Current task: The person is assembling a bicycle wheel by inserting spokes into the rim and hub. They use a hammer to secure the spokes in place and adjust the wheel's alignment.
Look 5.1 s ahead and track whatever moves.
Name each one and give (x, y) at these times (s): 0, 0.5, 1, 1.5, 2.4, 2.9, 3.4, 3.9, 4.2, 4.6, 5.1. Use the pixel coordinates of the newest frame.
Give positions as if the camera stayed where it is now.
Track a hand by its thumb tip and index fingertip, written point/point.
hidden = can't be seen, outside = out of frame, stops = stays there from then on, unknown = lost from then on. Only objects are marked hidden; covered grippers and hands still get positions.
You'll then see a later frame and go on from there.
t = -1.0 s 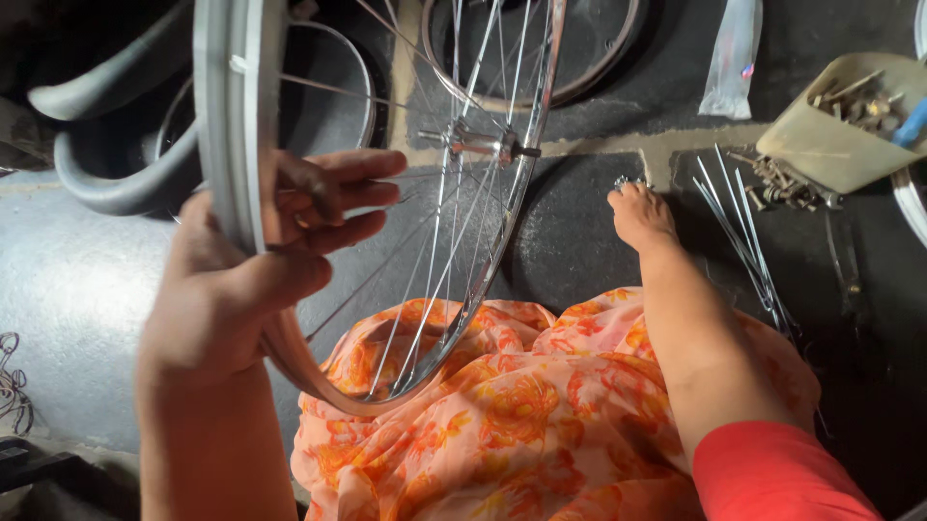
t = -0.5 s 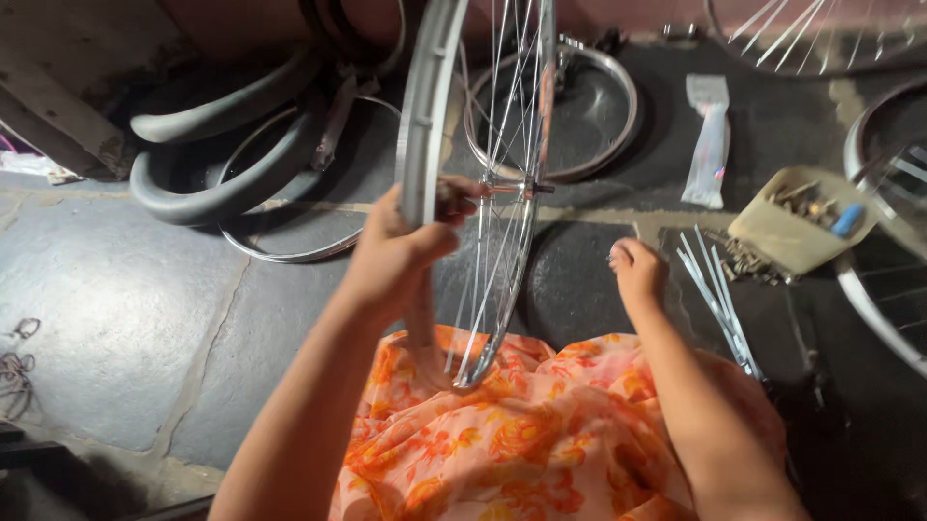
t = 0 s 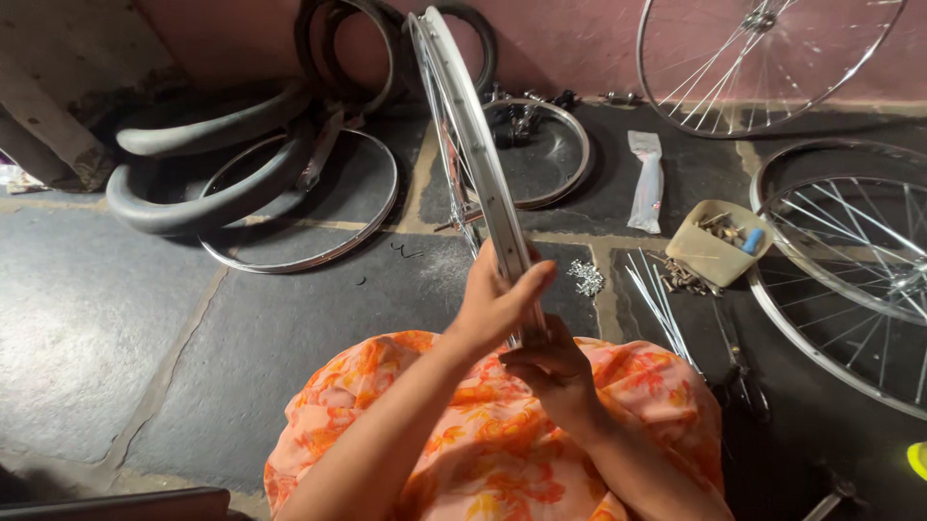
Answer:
partly laced silver bicycle wheel: (478, 195) (499, 199) (523, 200) (497, 199) (494, 198) (489, 197) (488, 195) (480, 203) (486, 206) (479, 203) (481, 199)
left hand: (534, 256)/(520, 248) (536, 258)/(551, 254) (548, 256)/(553, 268) (537, 266)/(539, 265) (535, 253)/(545, 250) (535, 256)/(546, 246) (535, 250)/(547, 242) (530, 251)/(547, 245) (526, 261)/(540, 248) (523, 258)/(538, 258) (519, 268)/(542, 260)
right hand: (507, 370)/(505, 359) (525, 371)/(522, 363) (538, 369)/(538, 358) (572, 364)/(574, 357) (556, 260)/(560, 248) (549, 262)/(553, 252) (551, 272)/(545, 256) (558, 288)/(547, 261) (573, 303)/(608, 270) (567, 334)/(592, 300) (530, 347)/(584, 307)

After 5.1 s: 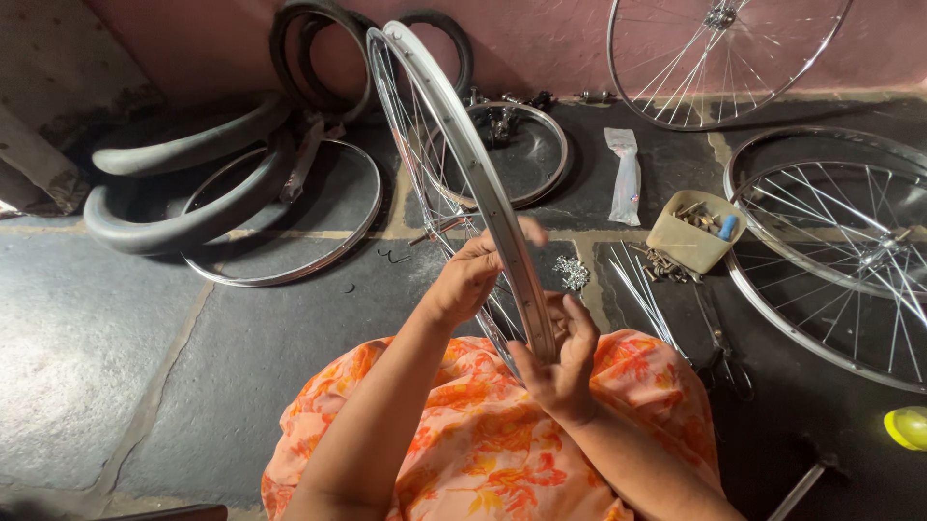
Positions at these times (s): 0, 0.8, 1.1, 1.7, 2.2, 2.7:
partly laced silver bicycle wheel: (463, 200) (466, 195) (486, 189) (475, 189) (472, 191) (440, 188)
left hand: (505, 265)/(526, 256) (500, 254)/(510, 254) (507, 267)/(511, 257) (507, 267)/(520, 253) (490, 236)/(510, 229) (437, 94)/(408, 68)
right hand: (521, 342)/(570, 299) (507, 339)/(538, 296) (504, 348)/(538, 305) (504, 348)/(534, 304) (515, 340)/(545, 292) (656, 299)/(685, 274)

